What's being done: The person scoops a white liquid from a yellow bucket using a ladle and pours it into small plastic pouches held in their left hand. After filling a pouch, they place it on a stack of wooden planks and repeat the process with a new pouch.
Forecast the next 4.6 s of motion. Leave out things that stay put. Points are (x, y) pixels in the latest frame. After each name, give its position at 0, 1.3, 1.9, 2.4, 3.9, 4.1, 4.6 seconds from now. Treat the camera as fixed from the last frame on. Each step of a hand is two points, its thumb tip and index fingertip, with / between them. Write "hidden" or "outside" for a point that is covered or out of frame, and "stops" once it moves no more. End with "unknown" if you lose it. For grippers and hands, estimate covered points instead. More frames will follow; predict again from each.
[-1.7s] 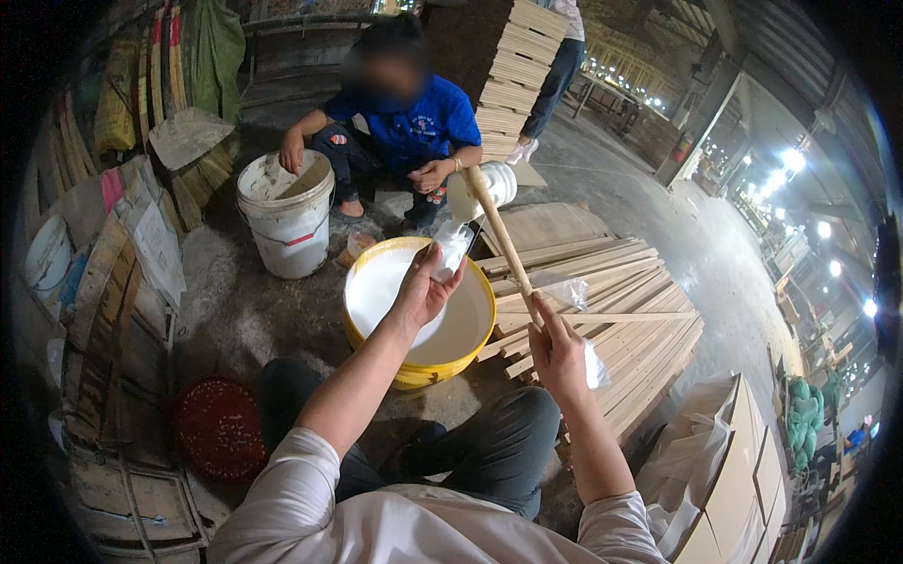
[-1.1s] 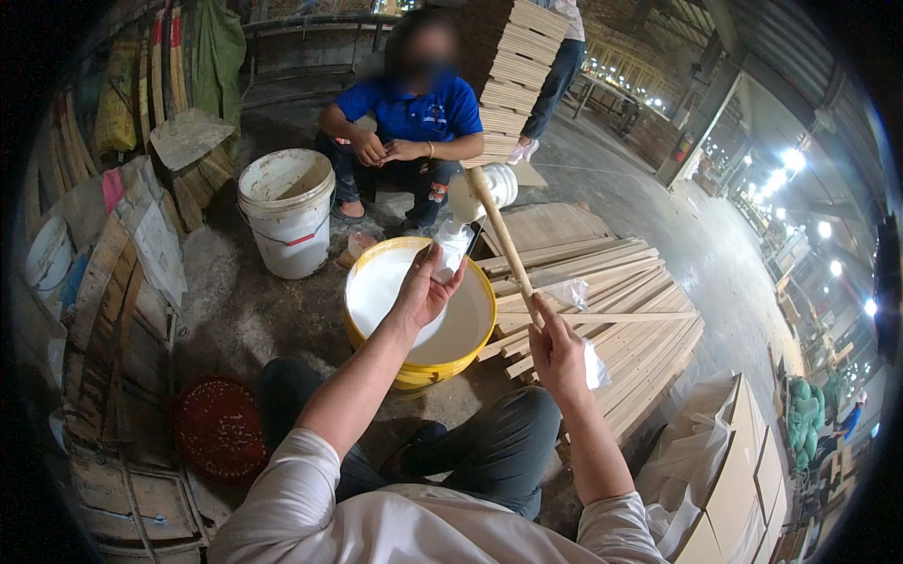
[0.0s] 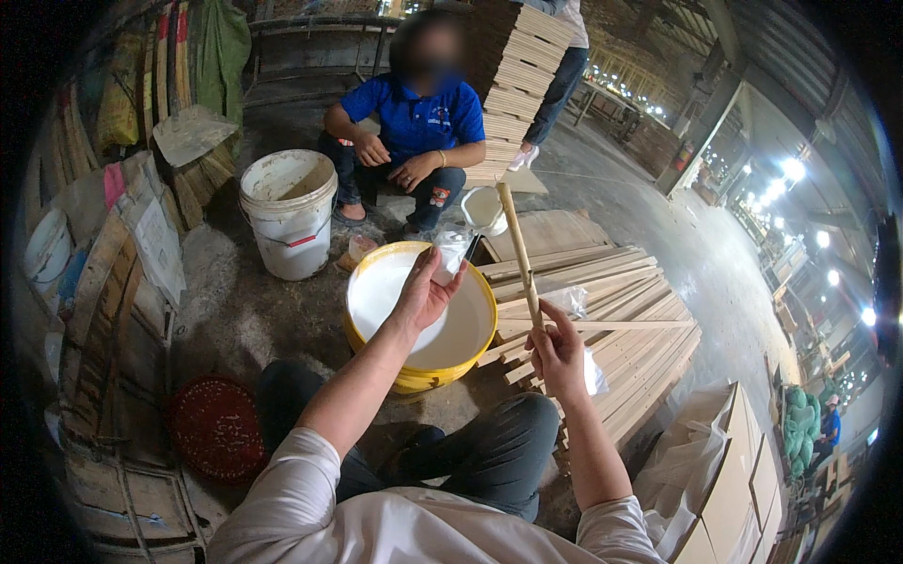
wooden-handled ladle with white cup: (516, 237) (476, 373) stops
small clear plastic pouch: (451, 254) (361, 168) (383, 170) (399, 149) (418, 129) stops
small clear plastic pouch: hidden hidden hidden hidden (328, 312) (322, 302) (317, 278)
left hand: (436, 250)/(444, 247) (346, 169)/(363, 165) (364, 165)/(375, 160) (373, 147)/(392, 144) (334, 320)/(318, 306) (302, 313)/(295, 310) (302, 306)/(301, 303)
right hand: (537, 330)/(539, 303) (490, 452)/(498, 425) (578, 376)/(585, 368) (597, 374)/(599, 375) (337, 334)/(339, 326) (333, 329)/(342, 324) (330, 308)/(327, 314)

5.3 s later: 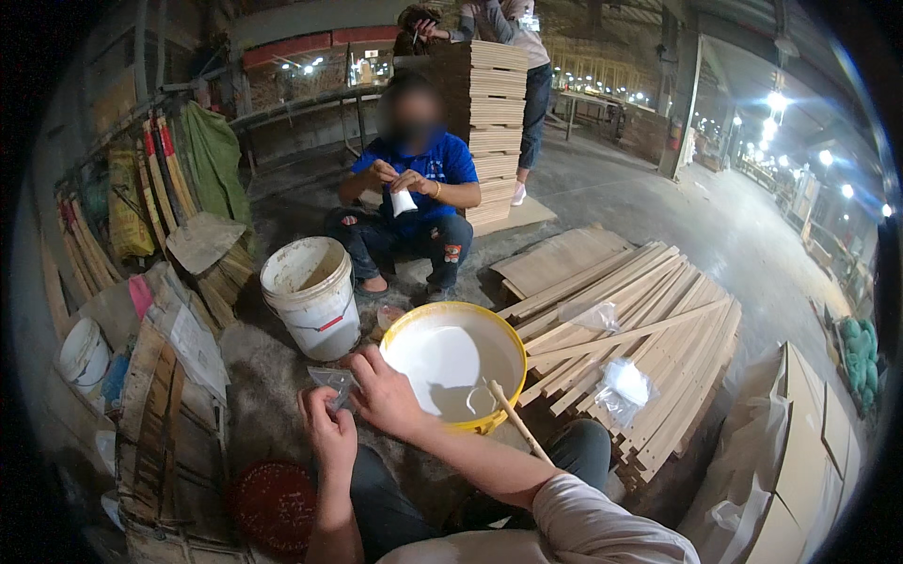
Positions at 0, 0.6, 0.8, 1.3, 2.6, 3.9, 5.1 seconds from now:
wooden-handled ladle with white cup: (514, 415) (514, 415) (514, 415) (514, 415) (514, 415) (460, 388) (437, 379)
small clear plastic pouch: (330, 385) (380, 438) (371, 457) (364, 454) (394, 401) (339, 386) (332, 385)
left hand: (336, 411)/(331, 396) (365, 431)/(359, 429) (343, 418)/(350, 434) (341, 415)/(369, 417) (370, 391)/(379, 390) (319, 381)/(335, 380) (315, 380)/(330, 379)
right hand: (356, 399)/(353, 376) (383, 436)/(383, 432) (392, 457)/(378, 452) (391, 492)/(344, 464) (525, 429)/(524, 404) (512, 429)/(501, 407) (491, 421)/(482, 416)

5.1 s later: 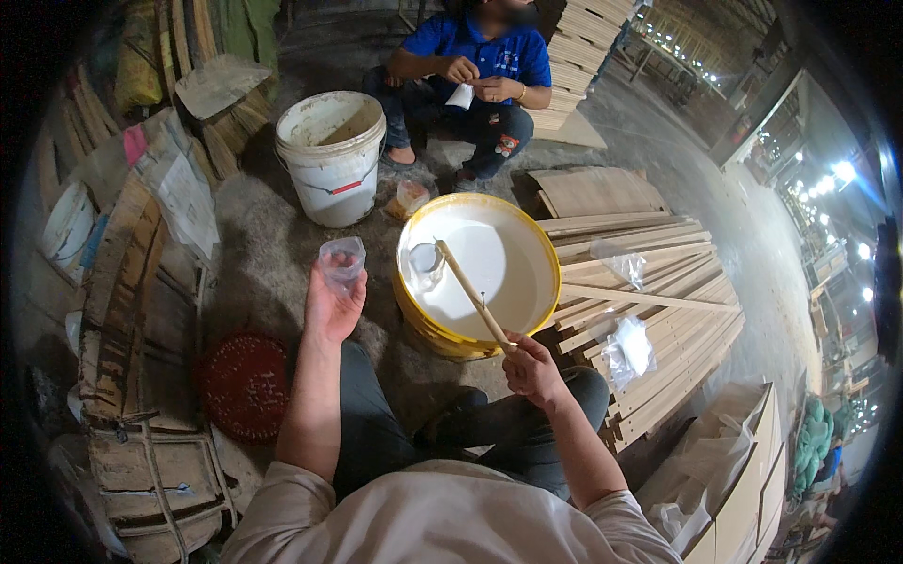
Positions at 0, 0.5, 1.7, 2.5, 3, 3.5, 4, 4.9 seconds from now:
wooden-handled ladle with white cup: (463, 281) (457, 252) (455, 285) (451, 287) (421, 272) (527, 234) (590, 225) (589, 214)
small clear plastic pouch: (341, 264) (339, 263) (330, 259) (324, 253) (314, 249) (412, 223) (489, 224) (501, 215)
left hand: (322, 254)/(340, 255) (323, 254)/(340, 254) (309, 257)/(329, 250) (301, 258)/(324, 246) (297, 260)/(314, 245) (386, 226)/(408, 222) (465, 222)/(480, 222) (475, 216)/(496, 213)
right hand: (511, 346)/(501, 337) (511, 319)/(500, 308) (474, 370)/(468, 352) (484, 369)/(476, 351) (453, 343)/(445, 327) (539, 326)/(531, 304) (581, 337)/(585, 306) (588, 339)/(599, 308)

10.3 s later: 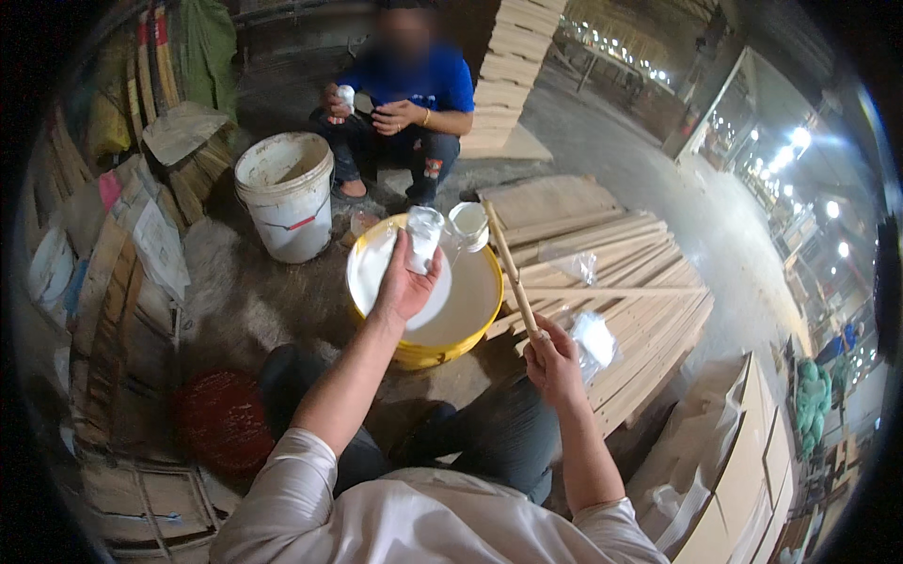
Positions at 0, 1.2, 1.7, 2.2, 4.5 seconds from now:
wooden-handled ladle with white cup: (504, 251) hidden (485, 349) stops
small clear plastic pouch: (422, 240) (423, 277) (439, 278) (439, 269) (395, 111)
left hand: (396, 231)/(421, 230) (417, 258)/(451, 268) (416, 271)/(449, 263) (422, 264)/(427, 256) (518, 272)/(513, 248)
right hand: (538, 333)/(530, 321) (475, 294)/(459, 293) (468, 274)/(468, 279) (455, 244)/(457, 251) (541, 310)/(542, 315)

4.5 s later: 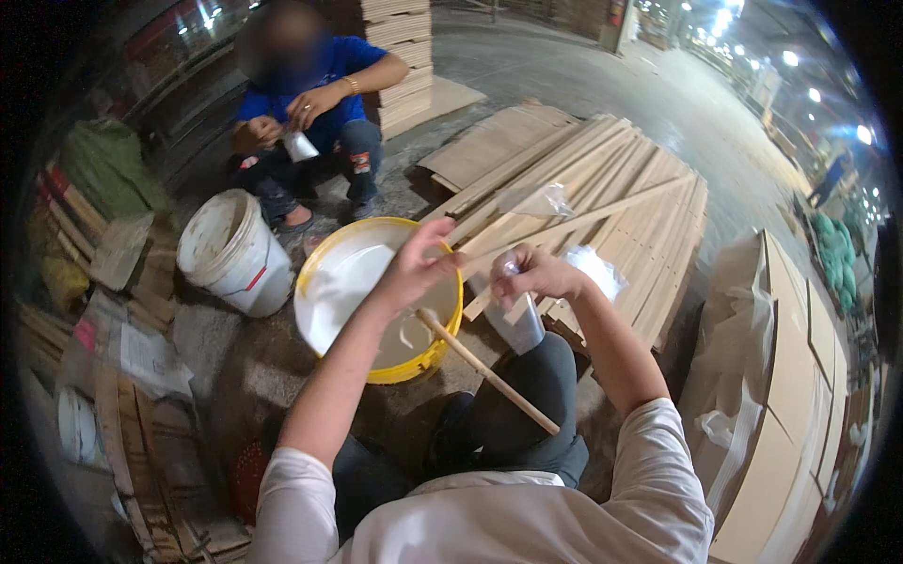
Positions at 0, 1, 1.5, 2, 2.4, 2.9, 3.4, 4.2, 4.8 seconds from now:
small clear plastic pouch: (516, 316) (289, 348) (278, 377) (295, 437) (274, 418) (230, 381) (269, 409) (251, 391) (297, 450)
left hand: (454, 257)/(445, 227) (267, 351)/(269, 346) (245, 383)/(236, 384) (277, 416)/(274, 422) (267, 419)/(258, 422) (243, 413)/(242, 415) (244, 410)/(258, 419) (259, 418)/(244, 410) (280, 439)/(276, 434)
right hand: (502, 287)/(506, 291) (346, 319)/(334, 335) (304, 362)/(315, 369) (287, 422)/(288, 418) (285, 409)/(278, 400) (273, 407)/(270, 397) (276, 391)/(286, 406) (270, 410)/(261, 390) (297, 442)/(294, 432)

